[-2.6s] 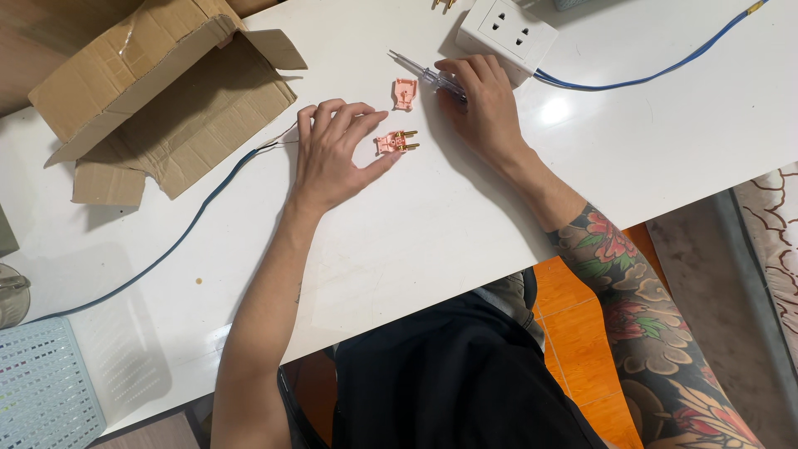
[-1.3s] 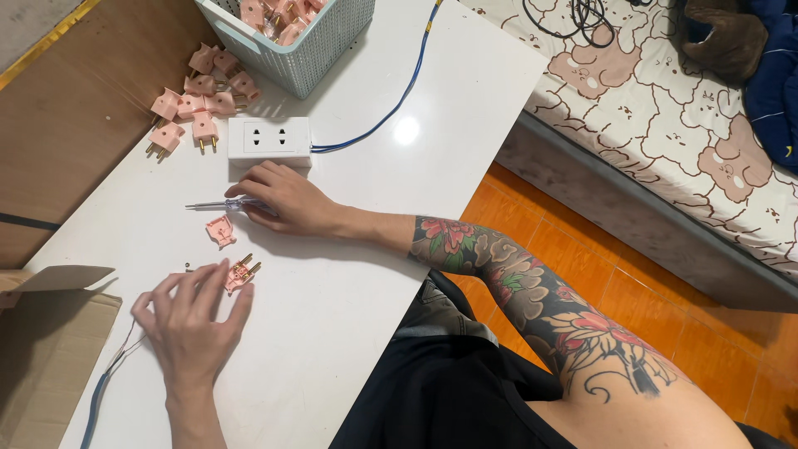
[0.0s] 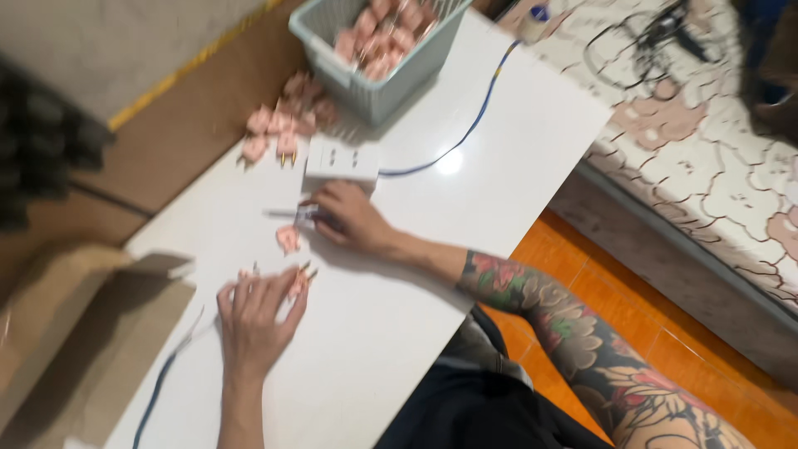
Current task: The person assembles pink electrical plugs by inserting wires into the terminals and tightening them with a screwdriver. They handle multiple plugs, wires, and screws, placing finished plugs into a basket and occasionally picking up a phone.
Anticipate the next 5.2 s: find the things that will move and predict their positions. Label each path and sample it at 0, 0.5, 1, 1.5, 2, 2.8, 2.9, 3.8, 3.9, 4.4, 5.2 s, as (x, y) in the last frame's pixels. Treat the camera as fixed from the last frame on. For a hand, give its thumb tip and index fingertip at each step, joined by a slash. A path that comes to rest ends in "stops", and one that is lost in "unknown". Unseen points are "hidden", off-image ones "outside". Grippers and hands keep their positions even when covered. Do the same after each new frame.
open pink plug body with brass pins: (301, 281) (299, 289) (299, 287) (294, 285) (290, 286) stops
left hand: (301, 291)/(294, 271) (297, 291)/(299, 282) (299, 292)/(299, 281) (305, 296)/(280, 270) (304, 292)/(282, 276) (293, 292)/(280, 274) (292, 289)/(280, 273) (288, 291)/(277, 286) (290, 291)/(278, 280) (291, 291)/(275, 277) (293, 290)/(275, 273)
right hand: (309, 223)/(299, 209) (312, 221)/(300, 212) (311, 223)/(299, 212) (310, 226)/(299, 208) (291, 257)/(284, 231) (301, 276)/(288, 265) (304, 274)/(290, 265) (298, 273)/(292, 264) (297, 269)/(291, 260) (292, 250)/(287, 241) (293, 250)/(287, 245)

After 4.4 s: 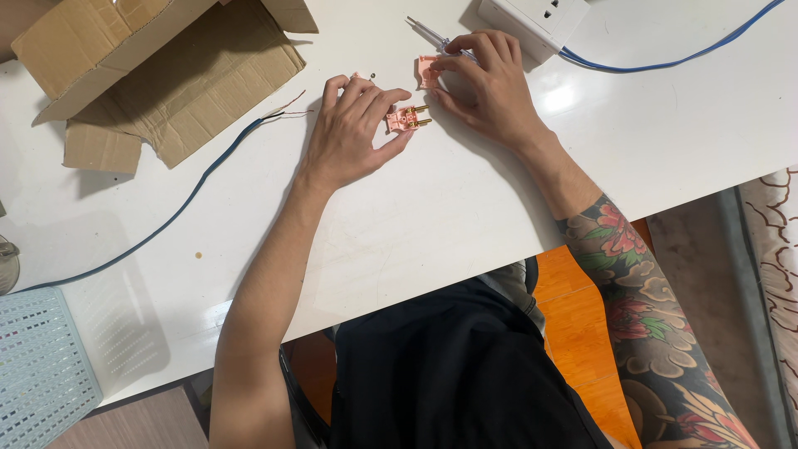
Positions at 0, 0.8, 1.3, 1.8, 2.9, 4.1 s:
left hand: (411, 123)/(404, 98) (412, 124)/(407, 93) (412, 125)/(408, 89) (413, 125)/(407, 88) (412, 123)/(409, 85) (373, 120)/(366, 74)
right hand: (432, 80)/(435, 66) (432, 81)/(432, 70) (436, 84)/(436, 68) (431, 82)/(438, 74) (432, 82)/(430, 77) (418, 100)/(406, 96)

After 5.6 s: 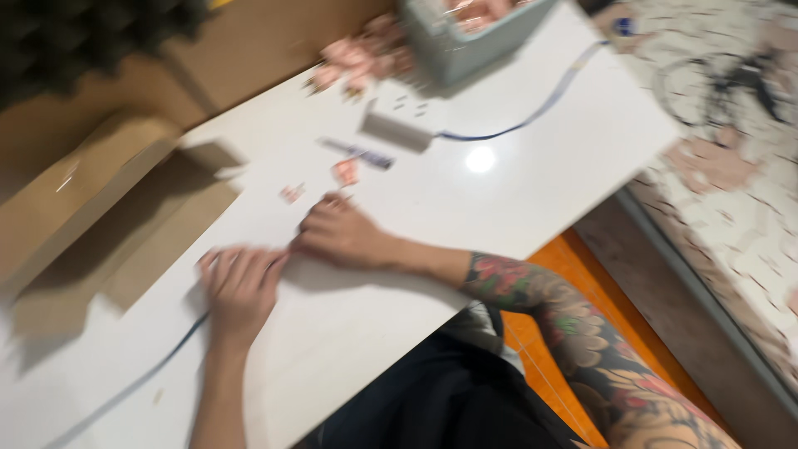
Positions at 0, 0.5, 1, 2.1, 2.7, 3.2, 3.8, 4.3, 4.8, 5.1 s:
blue cable with stripped wire ends: (140, 379) hidden hidden hidden (213, 326) (212, 328) (204, 338) (190, 350) (236, 270) (239, 267)
left hand: (286, 255)/(281, 254) (287, 245)/(280, 251) (277, 249)/(275, 255) (279, 251)/(277, 256) (287, 253)/(280, 257) (289, 249)/(283, 257) (291, 249)/(287, 250) (275, 242)/(271, 241) (255, 258)/(263, 264) (262, 252)/(263, 253)

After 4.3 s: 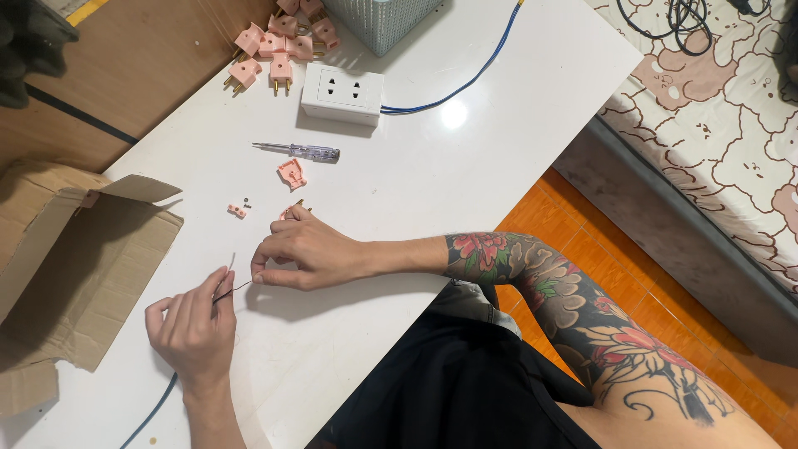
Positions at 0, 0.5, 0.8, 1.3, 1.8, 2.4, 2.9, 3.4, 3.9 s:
blue cable with stripped wire ends: (157, 407) (198, 304) (195, 305) (184, 310) (174, 375) (171, 389) (156, 404) outside (116, 446)
left hand: (226, 270)/(222, 270) (211, 290)/(224, 293) (217, 283)/(220, 282) (206, 274)/(202, 269) (219, 269)/(222, 267) (241, 285)/(243, 281) (237, 278)/(238, 263) (246, 272)/(243, 265) (235, 267)/(232, 268)
right hand: (256, 280)/(262, 277) (257, 279)/(251, 276) (255, 280)/(252, 275) (249, 313)/(249, 305) (243, 299)/(250, 281) (245, 263)/(244, 262) (248, 253)/(241, 252) (263, 260)/(258, 247) (257, 253)/(249, 245)

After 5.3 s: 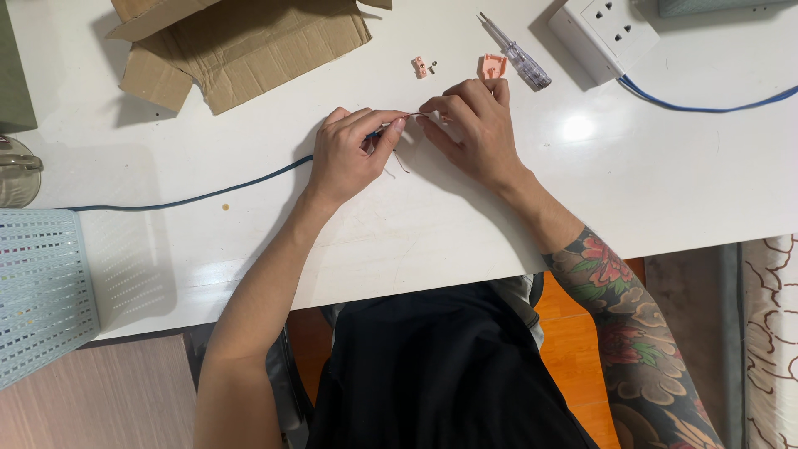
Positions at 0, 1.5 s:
left hand: (399, 122)/(403, 123) (404, 137)/(407, 131)
right hand: (426, 111)/(427, 109) (422, 129)/(426, 119)

